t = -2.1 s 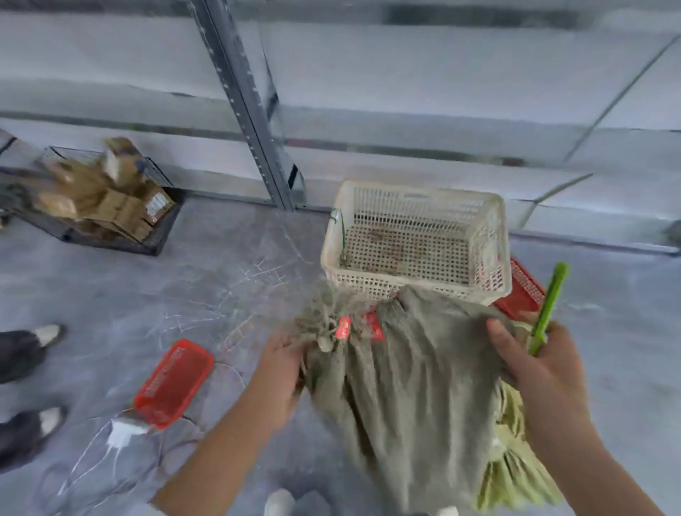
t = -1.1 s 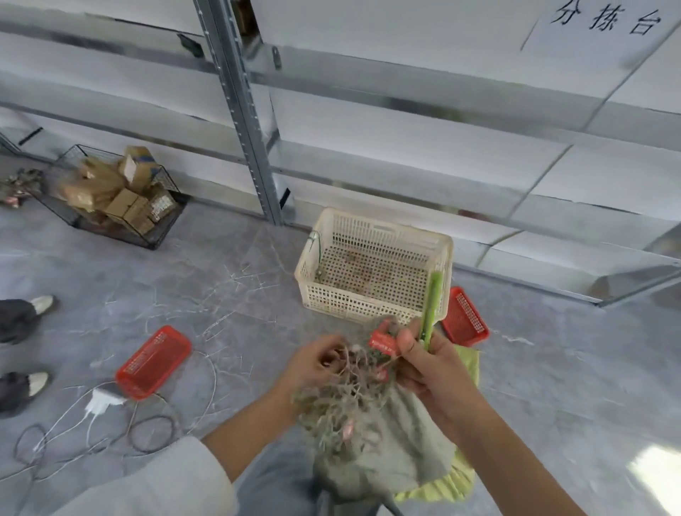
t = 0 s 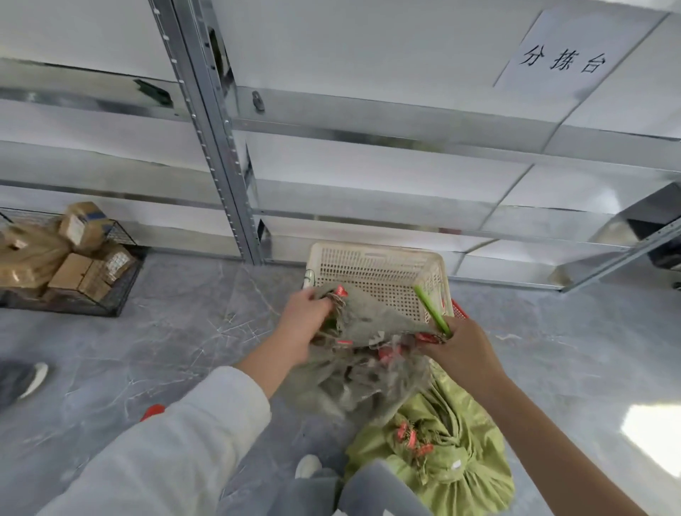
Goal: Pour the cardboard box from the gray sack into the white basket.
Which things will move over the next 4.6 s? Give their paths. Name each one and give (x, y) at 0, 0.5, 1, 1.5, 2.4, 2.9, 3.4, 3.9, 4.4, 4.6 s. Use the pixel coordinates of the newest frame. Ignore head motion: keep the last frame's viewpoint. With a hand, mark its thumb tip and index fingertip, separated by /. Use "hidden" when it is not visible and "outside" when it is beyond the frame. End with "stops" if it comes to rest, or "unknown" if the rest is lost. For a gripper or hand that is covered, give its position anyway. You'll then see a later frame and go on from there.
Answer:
gray woven sack: (356, 362) (393, 389) (470, 381) (419, 312) (385, 297) (378, 298) (379, 283) (388, 280) (387, 261) (376, 258)
green box cutter: (433, 311) (515, 306) (514, 273) (444, 256) (383, 241) (401, 269) (403, 288) (404, 299) (395, 288) (401, 272)
left hand: (335, 301)/(340, 299) (300, 313)/(306, 314) (454, 345)/(464, 323) (419, 255)/(413, 264) (385, 278)/(379, 270) (374, 270)/(374, 268) (379, 315)/(393, 301) (390, 276)/(390, 278) (375, 239)/(380, 236) (369, 233)/(379, 230)
right hand: (406, 342)/(423, 346) (517, 354)/(528, 344) (481, 313)/(469, 303) (433, 279)/(437, 272) (369, 247)/(375, 255) (390, 276)/(397, 279) (404, 289)/(401, 293) (387, 311)/(397, 307) (388, 289)/(390, 294) (395, 274)/(394, 272)

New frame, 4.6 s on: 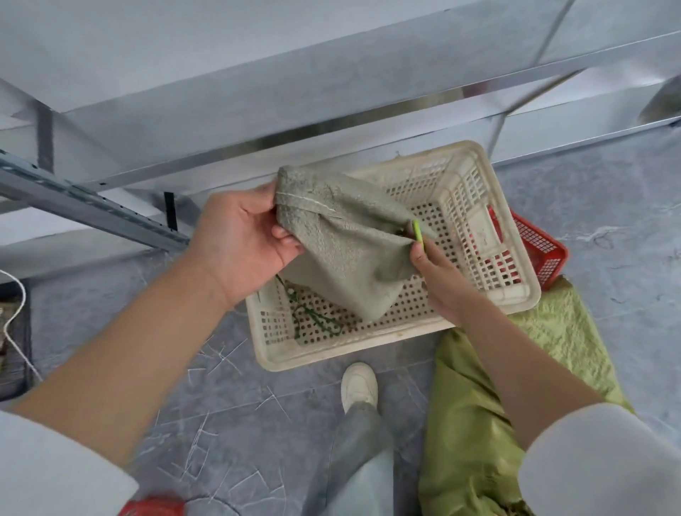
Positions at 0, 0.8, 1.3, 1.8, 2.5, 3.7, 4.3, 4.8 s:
gray woven sack: (346, 243) (343, 253) (389, 185) (398, 142) (487, 115) hidden hidden hidden
green box cutter: (418, 234) (460, 215) (643, 63) (588, 74) outside hidden hidden hidden
left hand: (291, 204)/(318, 187) (248, 182)/(249, 216) (175, 75)/(129, 129) (276, 171)/(262, 185) (245, 87)/(243, 133) unknown
right hand: (405, 247)/(401, 236) (465, 227)/(460, 234) (604, 120)/(676, 112) (632, 84)/(612, 106) outside unknown

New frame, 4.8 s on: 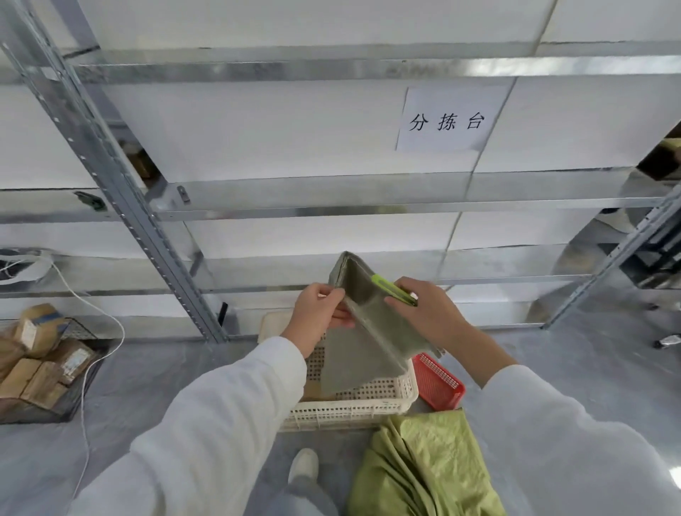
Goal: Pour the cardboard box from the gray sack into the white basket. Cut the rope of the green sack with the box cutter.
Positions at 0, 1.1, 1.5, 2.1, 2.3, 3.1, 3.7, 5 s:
gray woven sack: (367, 330) outside outside outside outside (677, 348) (594, 454) (572, 484)
green box cutter: (394, 289) outside outside outside outside outside (671, 512) outside
left hand: (343, 292)/(339, 296) outside outside outside outside outside outside/(633, 515) outside
right hand: (386, 297)/(396, 304) outside outside outside outside outside outside/(669, 510) outside

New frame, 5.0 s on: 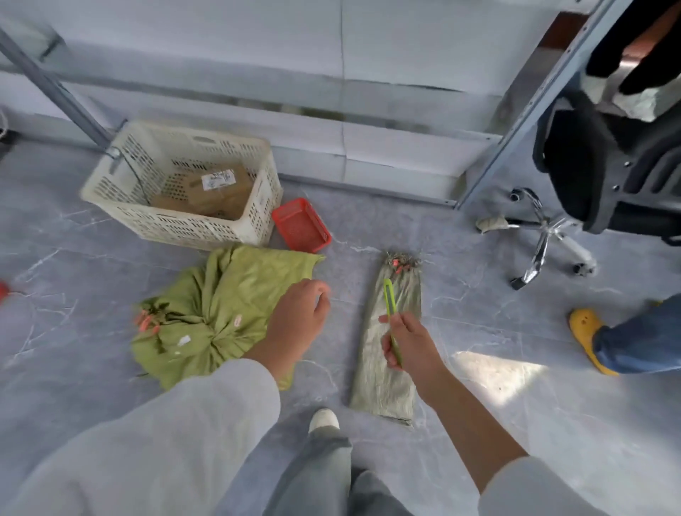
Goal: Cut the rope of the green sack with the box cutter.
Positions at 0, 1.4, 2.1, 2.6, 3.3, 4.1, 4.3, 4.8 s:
green box cutter: (392, 309) (107, 259) (193, 307) (146, 296) (110, 244) (87, 253) (112, 252) (126, 243)
green woven sack: (218, 314) (218, 314) (233, 312) (205, 308) (117, 288) (148, 291) (156, 300) (166, 290)
left hand: (324, 297)/(327, 294) (19, 335)/(34, 330) (171, 312)/(162, 333) (133, 312)/(138, 321) (45, 224)/(69, 244) (66, 241)/(78, 246) (89, 254)/(90, 255) (111, 258)/(105, 251)
right hand: (393, 318)/(378, 323) (106, 276)/(101, 289) (191, 318)/(189, 323) (147, 306)/(140, 312) (102, 256)/(100, 260) (83, 260)/(82, 270) (106, 259)/(105, 268) (125, 250)/(129, 258)

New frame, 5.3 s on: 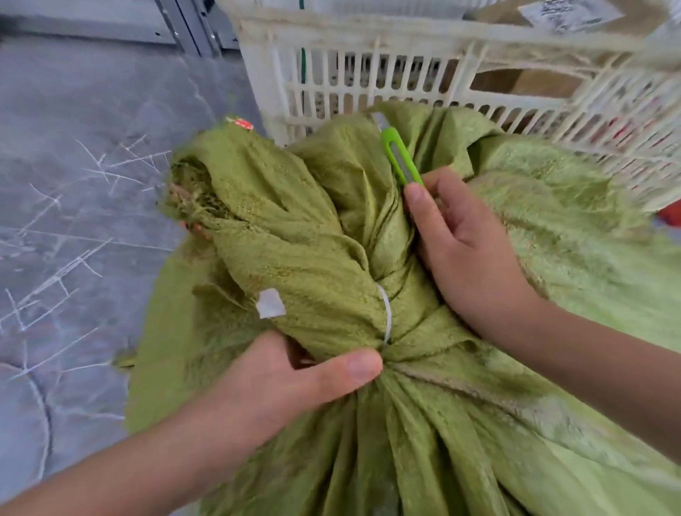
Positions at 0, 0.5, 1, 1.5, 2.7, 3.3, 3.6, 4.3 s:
green box cutter: (401, 160) (455, 244) (491, 374) (512, 424) (497, 401) (429, 374) (391, 355) (521, 219)
green woven sack: (394, 330) (390, 335) (392, 333) (395, 335) (397, 334) (388, 319) (392, 318) (372, 316)
left hand: (381, 390)/(374, 319) (359, 317)/(338, 254) (378, 322)/(361, 254) (374, 356)/(362, 282) (381, 347)/(359, 281) (362, 300)/(383, 262) (353, 274)/(367, 277) (305, 254)/(318, 256)
right hand: (407, 188)/(410, 210) (491, 239)/(472, 285) (585, 404)/(474, 362) (643, 505)/(491, 415) (602, 433)/(497, 415) (472, 426)/(522, 439) (414, 387)/(476, 424) (597, 217)/(586, 297)

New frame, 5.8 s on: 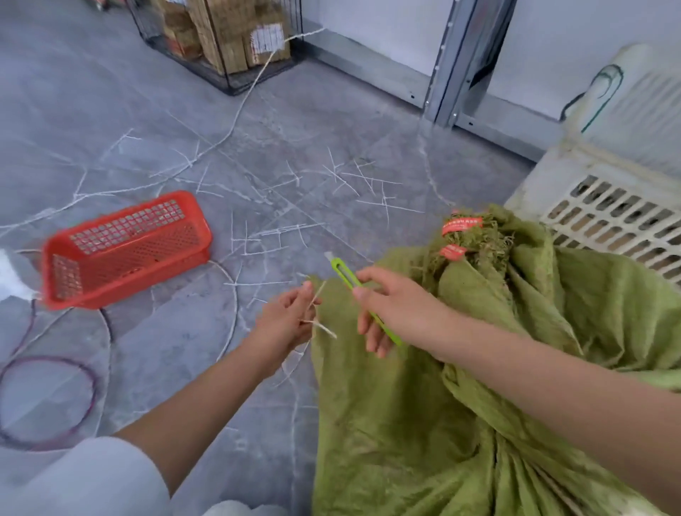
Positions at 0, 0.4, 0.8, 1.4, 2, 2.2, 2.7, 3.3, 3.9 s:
green box cutter: (360, 293) (381, 251) outside hidden outside outside outside (621, 223) outside
green woven sack: (490, 383) (490, 383) (490, 383) (490, 383) (490, 383) (490, 383) (490, 383) (490, 383) (476, 396)
white zip tie: (315, 316) (348, 291) outside outside outside outside hidden hidden hidden
left hand: (311, 281)/(320, 302) (347, 244)/(344, 280) outside outside outside outside outside (474, 224)/(450, 237) (596, 287)/(590, 246)
right hand: (357, 289)/(350, 277) (366, 262)/(374, 271) outside unknown

